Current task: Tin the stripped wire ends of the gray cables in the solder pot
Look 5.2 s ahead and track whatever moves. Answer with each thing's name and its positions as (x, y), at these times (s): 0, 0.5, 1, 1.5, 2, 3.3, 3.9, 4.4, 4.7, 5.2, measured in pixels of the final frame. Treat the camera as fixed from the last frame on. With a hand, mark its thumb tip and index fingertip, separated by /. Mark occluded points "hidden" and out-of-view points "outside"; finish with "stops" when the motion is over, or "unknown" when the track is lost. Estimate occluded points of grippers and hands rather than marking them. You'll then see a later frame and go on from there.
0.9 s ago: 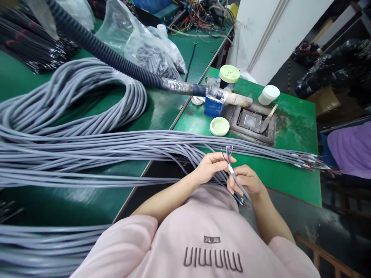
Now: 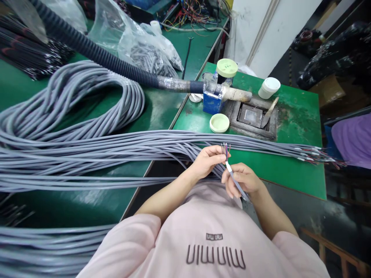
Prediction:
gray cable with stripped wire ends: (235, 181) (218, 182) (216, 182) (216, 183) (217, 183) (216, 183) (217, 184) (218, 183) (220, 182) (221, 182)
left hand: (227, 158)/(226, 157) (214, 147)/(212, 145) (215, 148)/(213, 144) (217, 147)/(215, 146) (218, 149)/(216, 145) (215, 144)/(215, 143) (217, 147)/(216, 144) (217, 144)/(213, 144) (219, 146)/(215, 145) (218, 149)/(216, 149)
right hand: (233, 175)/(225, 184) (209, 162)/(211, 169) (208, 162)/(212, 171) (208, 162)/(213, 171) (209, 161)/(213, 171) (208, 162)/(212, 170) (207, 162)/(211, 170) (210, 160)/(212, 168) (213, 163)/(211, 168) (215, 164)/(212, 166)

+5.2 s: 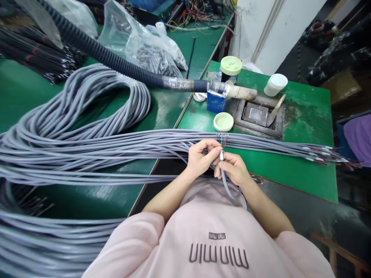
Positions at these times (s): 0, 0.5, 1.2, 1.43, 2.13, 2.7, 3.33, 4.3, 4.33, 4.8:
gray cable with stripped wire ends: (225, 181) (230, 181) (232, 178) (228, 179) (253, 155) (254, 150) hidden (269, 167) (269, 168) (275, 182)
left hand: (221, 148)/(220, 147) (223, 151)/(222, 151) (222, 154)/(224, 153) (221, 147)/(220, 147) (215, 143)/(216, 136) (216, 144)/(219, 140) stops
right hand: (218, 163)/(216, 164) (221, 160)/(219, 153) (223, 147)/(220, 147) (223, 146)/(223, 146) (229, 118)/(232, 119) (224, 119)/(227, 120) unknown

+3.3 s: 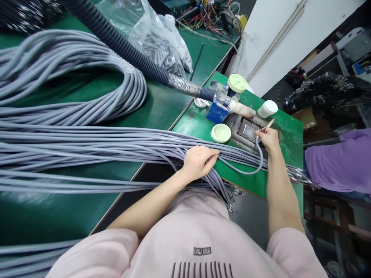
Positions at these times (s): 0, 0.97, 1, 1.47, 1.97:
gray cable with stripped wire ends: hidden (259, 184) (259, 185) (266, 200) (236, 214)
left hand: (216, 156)/(219, 154) (216, 157)/(219, 155) (216, 157)/(219, 155) (216, 156)/(219, 153) (236, 173)/(238, 165)

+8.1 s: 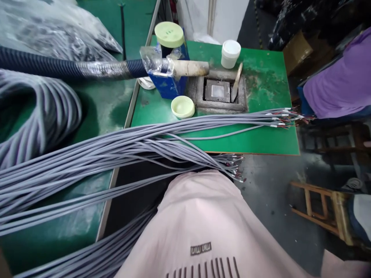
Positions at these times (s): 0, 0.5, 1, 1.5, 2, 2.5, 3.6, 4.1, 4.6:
gray cable with stripped wire ends: (226, 135) (226, 135) (226, 135) (240, 140) (229, 147) (215, 155) (211, 149) (224, 167) (226, 166)

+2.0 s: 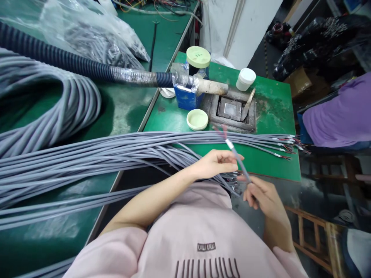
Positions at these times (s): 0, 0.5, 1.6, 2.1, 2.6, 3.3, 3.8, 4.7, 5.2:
gray cable with stripped wire ends: (243, 169) (231, 175) (228, 169) (240, 190) (242, 189) (247, 164) (244, 162) (259, 158) (259, 158)
left hand: (239, 166)/(244, 159) (238, 178)/(237, 182) (218, 148)/(217, 149) (229, 168)/(228, 168) (228, 157)/(225, 158) (213, 158)/(217, 151) (214, 158)/(215, 156) (205, 152)/(207, 150) (204, 152)/(206, 150)
right hand: (251, 185)/(240, 177) (235, 188)/(235, 200) (234, 177)/(227, 180) (230, 163)/(226, 165) (230, 157)/(229, 158) (207, 113)/(208, 117) (204, 112)/(205, 115) (243, 106)/(245, 110) (243, 107)/(244, 111)

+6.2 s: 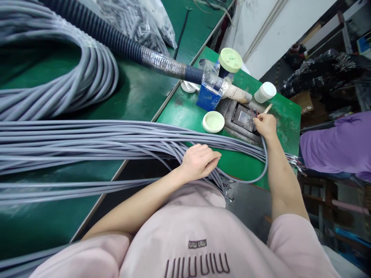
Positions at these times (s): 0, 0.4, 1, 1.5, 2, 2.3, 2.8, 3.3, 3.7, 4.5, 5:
gray cable with stripped wire ends: (264, 172) (268, 175) (262, 208) (260, 207) (246, 203) (240, 204) (231, 204) (228, 204) (225, 202) (222, 201) (222, 200)
left hand: (217, 158)/(220, 157) (218, 158)/(220, 156) (261, 171)/(259, 163) (254, 172)/(255, 169) (250, 175)/(252, 176) (251, 187)/(250, 191) (244, 185)/(247, 189) (243, 188)/(245, 193) (240, 185)/(242, 190) (234, 186)/(237, 189) (231, 182)/(235, 185)
right hand: (256, 120)/(255, 123) (261, 120)/(263, 126) (259, 162)/(256, 166) (258, 175)/(260, 158) (260, 173)/(258, 164) (249, 171)/(249, 169) (265, 164)/(265, 169) (246, 169)/(249, 175) (264, 160)/(264, 167) (246, 169)/(241, 165) (245, 159)/(243, 160)

